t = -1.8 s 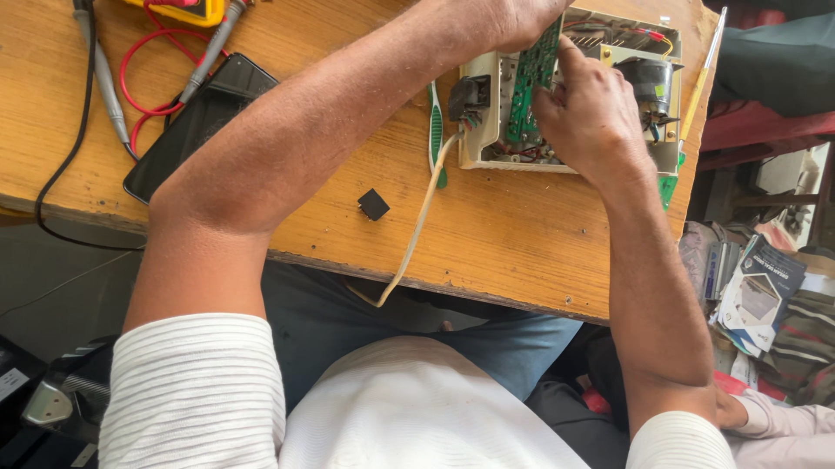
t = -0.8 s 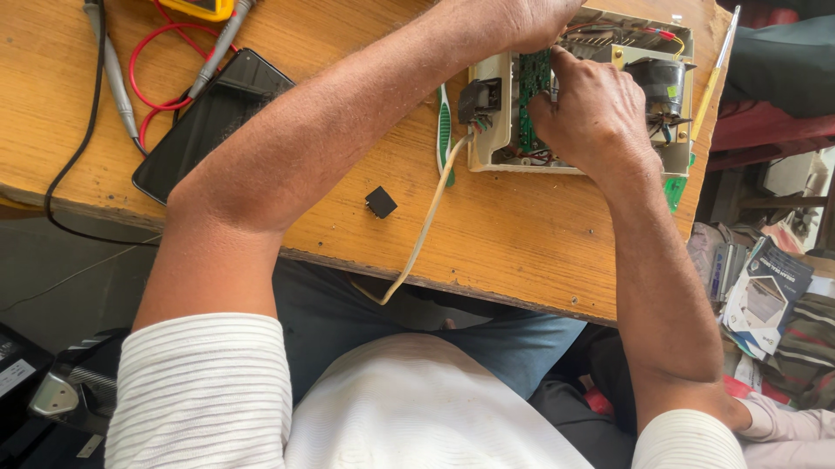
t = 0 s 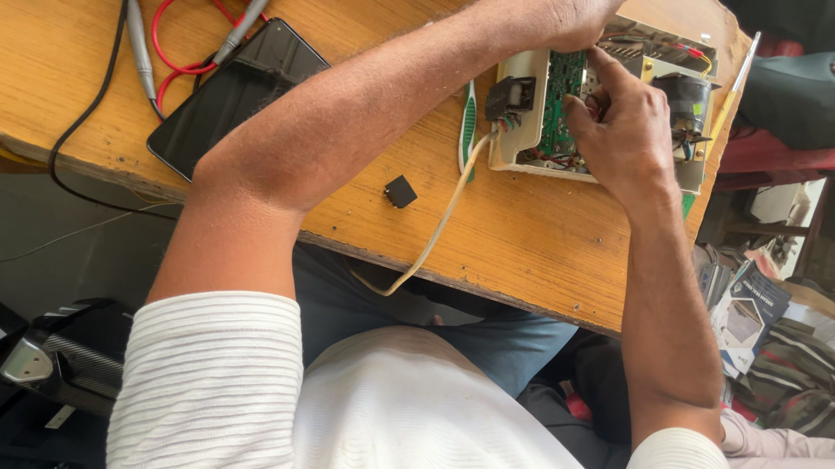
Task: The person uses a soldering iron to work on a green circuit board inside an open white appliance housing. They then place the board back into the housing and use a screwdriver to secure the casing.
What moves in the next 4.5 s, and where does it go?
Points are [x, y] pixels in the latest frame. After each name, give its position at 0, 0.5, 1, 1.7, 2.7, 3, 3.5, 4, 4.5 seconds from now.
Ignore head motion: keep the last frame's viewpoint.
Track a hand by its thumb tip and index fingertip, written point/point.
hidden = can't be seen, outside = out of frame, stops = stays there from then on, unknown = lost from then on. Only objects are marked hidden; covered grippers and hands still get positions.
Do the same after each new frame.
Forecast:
white appliance housing: [603, 104] [604, 102] [616, 106] [615, 102] [629, 109] [634, 111] [678, 123] [682, 125] [678, 132]
green circuit board: [562, 99] [558, 96] [561, 101] [557, 118] [568, 80] stops
right hand: [573, 106]/[592, 43] [569, 109]/[581, 49] [578, 102]/[579, 55] [579, 101]/[582, 77] [365, 94]/[361, 79] [345, 86]/[347, 75] [477, 240]/[471, 218] [651, 182]/[674, 187] [643, 169]/[671, 171]

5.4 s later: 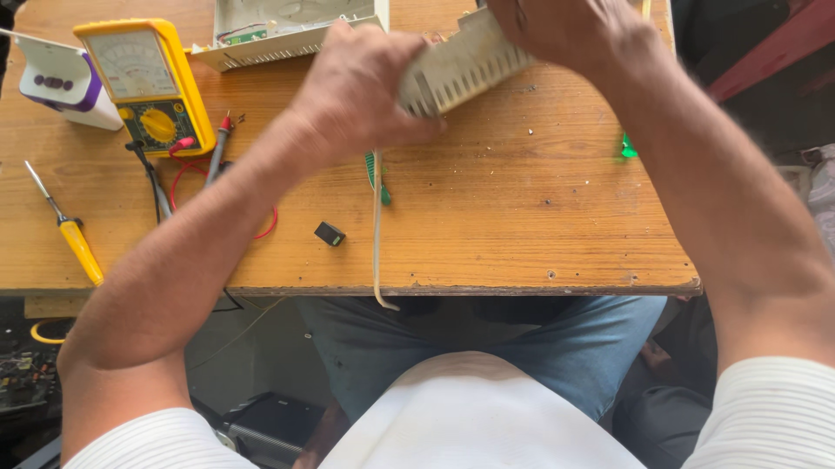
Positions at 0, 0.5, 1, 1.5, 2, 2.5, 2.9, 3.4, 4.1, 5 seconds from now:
white appliance housing: [467, 59] [434, 53] [432, 47] [430, 49] [428, 53] stops
left hand: [437, 127]/[416, 68] [402, 40]/[392, 20] outside [377, 1]/[380, 1] [386, 10]/[378, 16] [384, 16]/[370, 17] [384, 17]/[370, 13] [384, 19]/[371, 17] stops

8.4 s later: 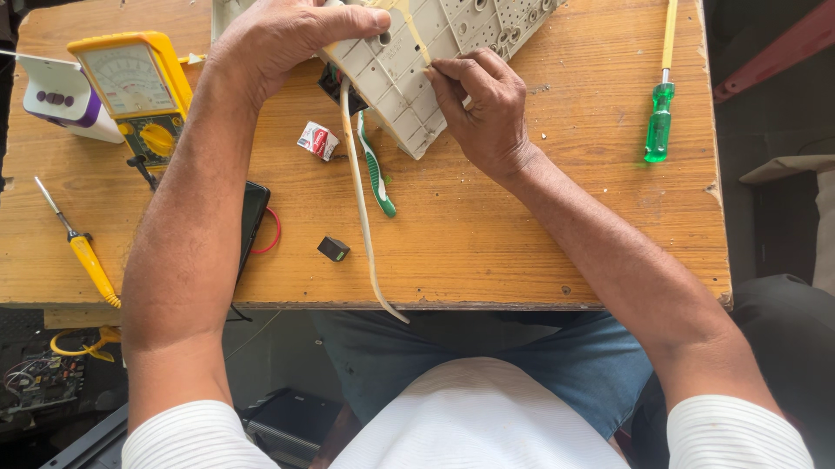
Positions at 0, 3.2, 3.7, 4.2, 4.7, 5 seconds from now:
white appliance housing: [425, 63] hidden hidden [422, 99] [428, 102] [429, 101]
green-handled screwdriver: [665, 73] [604, 191] [615, 198] [623, 216] [617, 220] [609, 215]
right hand: [432, 70]/[436, 66] [556, 178]/[558, 153] [571, 185]/[580, 165] [556, 188]/[585, 198] [551, 186]/[578, 203] [549, 188]/[576, 185]

